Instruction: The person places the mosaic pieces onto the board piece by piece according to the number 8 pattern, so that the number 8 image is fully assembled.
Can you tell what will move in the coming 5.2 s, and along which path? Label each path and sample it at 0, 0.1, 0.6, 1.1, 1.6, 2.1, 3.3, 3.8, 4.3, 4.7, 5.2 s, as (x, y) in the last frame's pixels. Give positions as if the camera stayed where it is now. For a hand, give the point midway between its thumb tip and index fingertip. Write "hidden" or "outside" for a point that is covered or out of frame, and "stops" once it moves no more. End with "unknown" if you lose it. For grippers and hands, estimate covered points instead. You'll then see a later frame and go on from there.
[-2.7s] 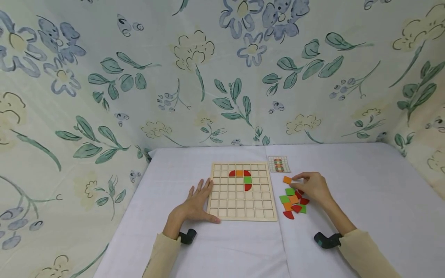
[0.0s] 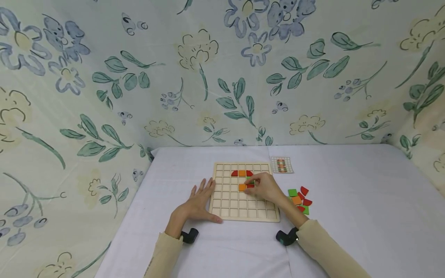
green square tile: (293, 192) (293, 192) (293, 192) (293, 192) (293, 192) (291, 193) (278, 185) (247, 180) (236, 180) stops
right hand: (248, 189) (248, 189) (283, 184) (306, 188) (300, 191) (298, 195) (285, 187) (252, 183) (241, 181) stops

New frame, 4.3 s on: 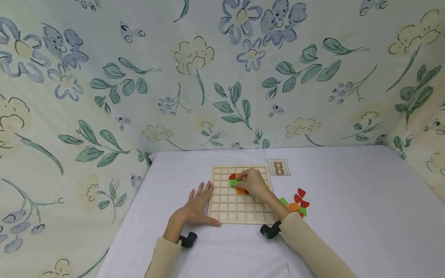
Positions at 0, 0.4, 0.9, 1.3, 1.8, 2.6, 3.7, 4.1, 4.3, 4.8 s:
red quarter-circle tile: (302, 192) (302, 192) (302, 192) (302, 192) (302, 192) (301, 191) (298, 193) (296, 192) (296, 192) (291, 189)
right hand: (239, 184) (239, 184) (237, 184) (258, 181) (300, 182) (304, 193) (305, 194) (303, 196) (303, 194) (297, 191)

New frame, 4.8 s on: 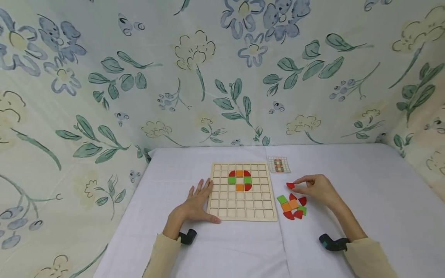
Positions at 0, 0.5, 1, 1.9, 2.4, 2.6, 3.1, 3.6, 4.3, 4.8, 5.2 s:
red quarter-circle tile: (291, 186) (251, 188) (235, 187) stops
right hand: (297, 188) (257, 190) (240, 189) (238, 189) (257, 182) (274, 179) (296, 191) (296, 204) (297, 204) (299, 202) (296, 199)

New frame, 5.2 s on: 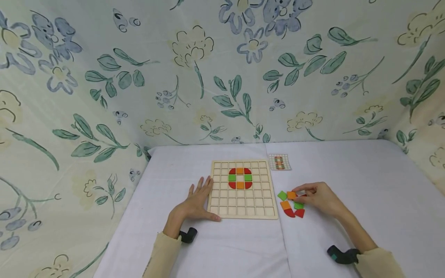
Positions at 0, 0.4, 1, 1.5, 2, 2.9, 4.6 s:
orange square tile: (291, 195) (268, 192) (244, 193) stops
right hand: (297, 197) (274, 194) (249, 194) (247, 195) (245, 195) (302, 194) (310, 198)

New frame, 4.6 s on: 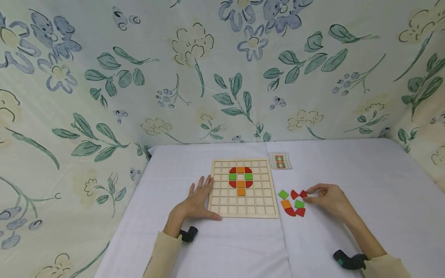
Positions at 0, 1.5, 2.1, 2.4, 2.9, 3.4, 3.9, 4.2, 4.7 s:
red quarter-circle tile: (303, 194) (259, 191) (250, 192) stops
right hand: (311, 197) (263, 194) (254, 194) (254, 194) (255, 194) (293, 195) (304, 206) (305, 202) (302, 205)

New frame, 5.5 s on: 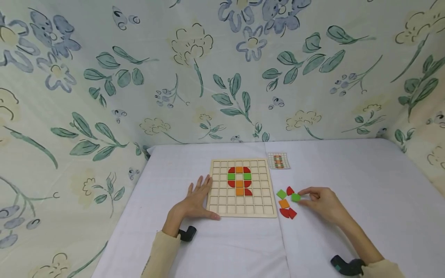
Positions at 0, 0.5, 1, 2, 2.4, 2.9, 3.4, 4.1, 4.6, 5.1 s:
green square tile: (296, 198) (272, 195) (251, 200) stops
red quarter-circle tile: (292, 213) (292, 213) (292, 213) (292, 213) (292, 213) (292, 213) (294, 209) (300, 204) stops
right hand: (302, 200) (279, 197) (257, 201) (254, 202) (262, 198) (296, 201) (295, 212) (302, 206) stops

